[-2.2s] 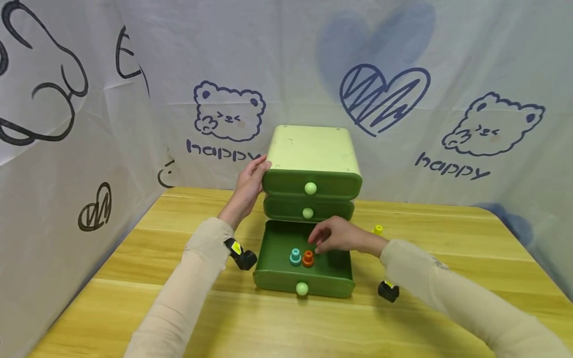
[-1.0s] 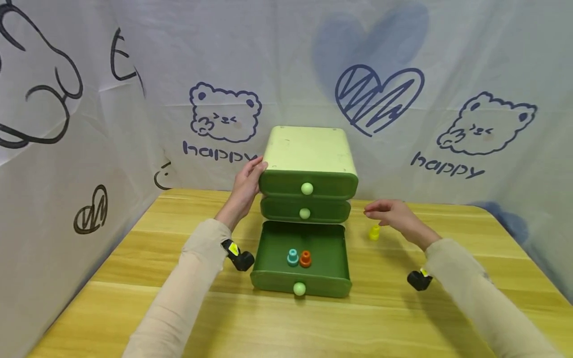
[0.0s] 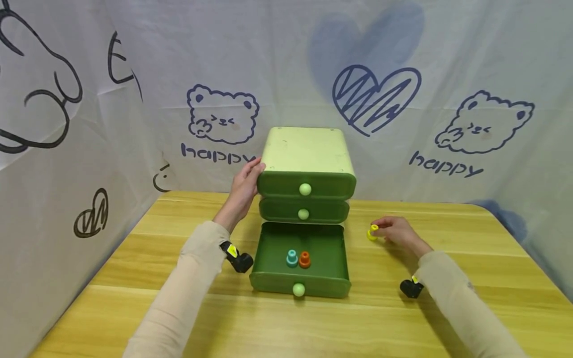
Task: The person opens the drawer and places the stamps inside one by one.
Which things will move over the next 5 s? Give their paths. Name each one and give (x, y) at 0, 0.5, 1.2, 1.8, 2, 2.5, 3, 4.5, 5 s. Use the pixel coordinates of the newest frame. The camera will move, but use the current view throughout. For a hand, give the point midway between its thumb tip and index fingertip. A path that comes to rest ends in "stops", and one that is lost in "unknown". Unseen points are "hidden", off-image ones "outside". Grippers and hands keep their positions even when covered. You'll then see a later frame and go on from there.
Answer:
small yellow stamp: (373, 233) (373, 232) (368, 234) (357, 238) (354, 239) (345, 242) (334, 246) (315, 259) (314, 260)
right hand: (364, 226) (364, 228) (359, 229) (349, 235) (346, 237) (338, 239) (328, 242) (315, 255) (314, 256)

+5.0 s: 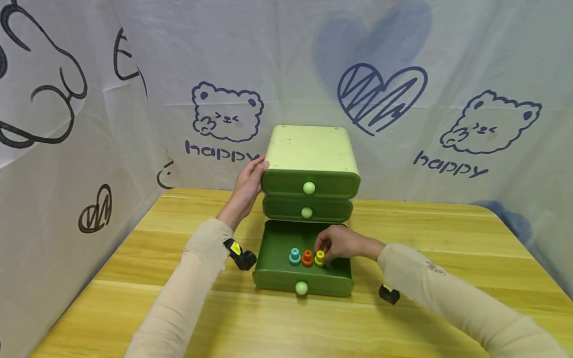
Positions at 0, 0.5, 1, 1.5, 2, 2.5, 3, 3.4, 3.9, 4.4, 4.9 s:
green drawer with round knob: (304, 265) (304, 265) (304, 265) (304, 265) (304, 264) (304, 260) (308, 253) (307, 249) (306, 243) (306, 235) (306, 230)
right hand: (317, 254) (317, 254) (313, 243) (308, 271) (301, 290) (300, 285) (304, 273) (303, 265) (302, 253) (301, 241) (301, 234)

